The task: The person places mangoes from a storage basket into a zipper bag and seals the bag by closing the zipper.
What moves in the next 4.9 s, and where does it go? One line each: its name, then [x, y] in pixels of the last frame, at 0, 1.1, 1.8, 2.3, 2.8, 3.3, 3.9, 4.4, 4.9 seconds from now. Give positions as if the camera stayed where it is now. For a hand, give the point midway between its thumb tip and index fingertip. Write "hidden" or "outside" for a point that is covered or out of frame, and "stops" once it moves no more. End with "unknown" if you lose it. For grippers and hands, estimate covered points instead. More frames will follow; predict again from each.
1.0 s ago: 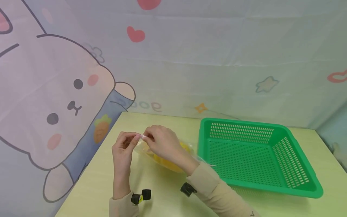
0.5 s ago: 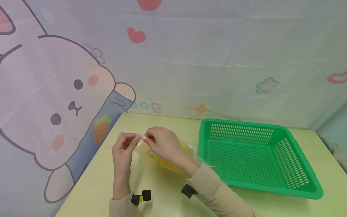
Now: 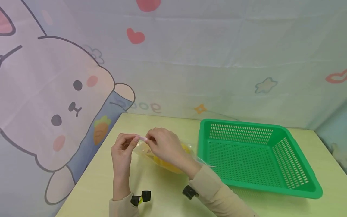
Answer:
right hand: [146, 140] [149, 141] [150, 141] [152, 142] [153, 143] [154, 143] [157, 144] [159, 145] [161, 146]

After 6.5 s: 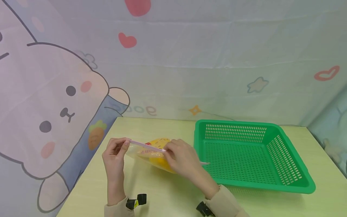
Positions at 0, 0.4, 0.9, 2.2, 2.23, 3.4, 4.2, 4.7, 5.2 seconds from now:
right hand: [163, 150] [164, 151] [165, 151] [168, 151] [168, 151] [172, 153] [176, 154] [179, 155] [181, 155]

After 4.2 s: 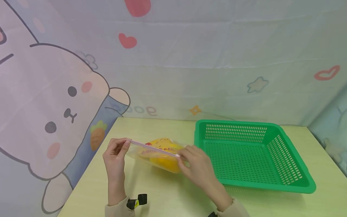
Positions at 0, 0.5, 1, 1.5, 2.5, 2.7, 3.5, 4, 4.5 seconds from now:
right hand: [177, 154] [179, 155] [182, 156] [183, 156] [186, 157] [186, 157] [189, 158] [191, 158] [192, 158]

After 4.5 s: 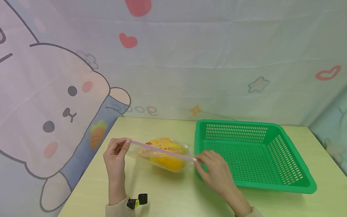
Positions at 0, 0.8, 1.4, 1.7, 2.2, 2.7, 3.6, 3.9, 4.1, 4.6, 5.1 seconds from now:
right hand: [192, 158] [195, 158] [197, 158] [197, 159] [199, 160] [200, 160] [183, 154] [170, 152] [168, 152] stops

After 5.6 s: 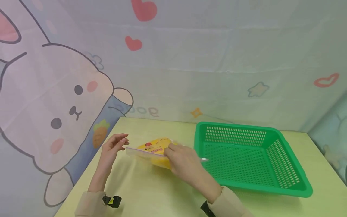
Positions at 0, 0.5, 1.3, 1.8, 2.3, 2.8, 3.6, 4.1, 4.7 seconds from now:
left hand: [129, 136] [141, 141] [144, 146] [142, 150] [141, 155] [142, 158] [144, 160] [145, 169] [148, 173]
right hand: [168, 154] [171, 155] [172, 157] [174, 150] [180, 147] [181, 143] [182, 135] [178, 133] [181, 128]

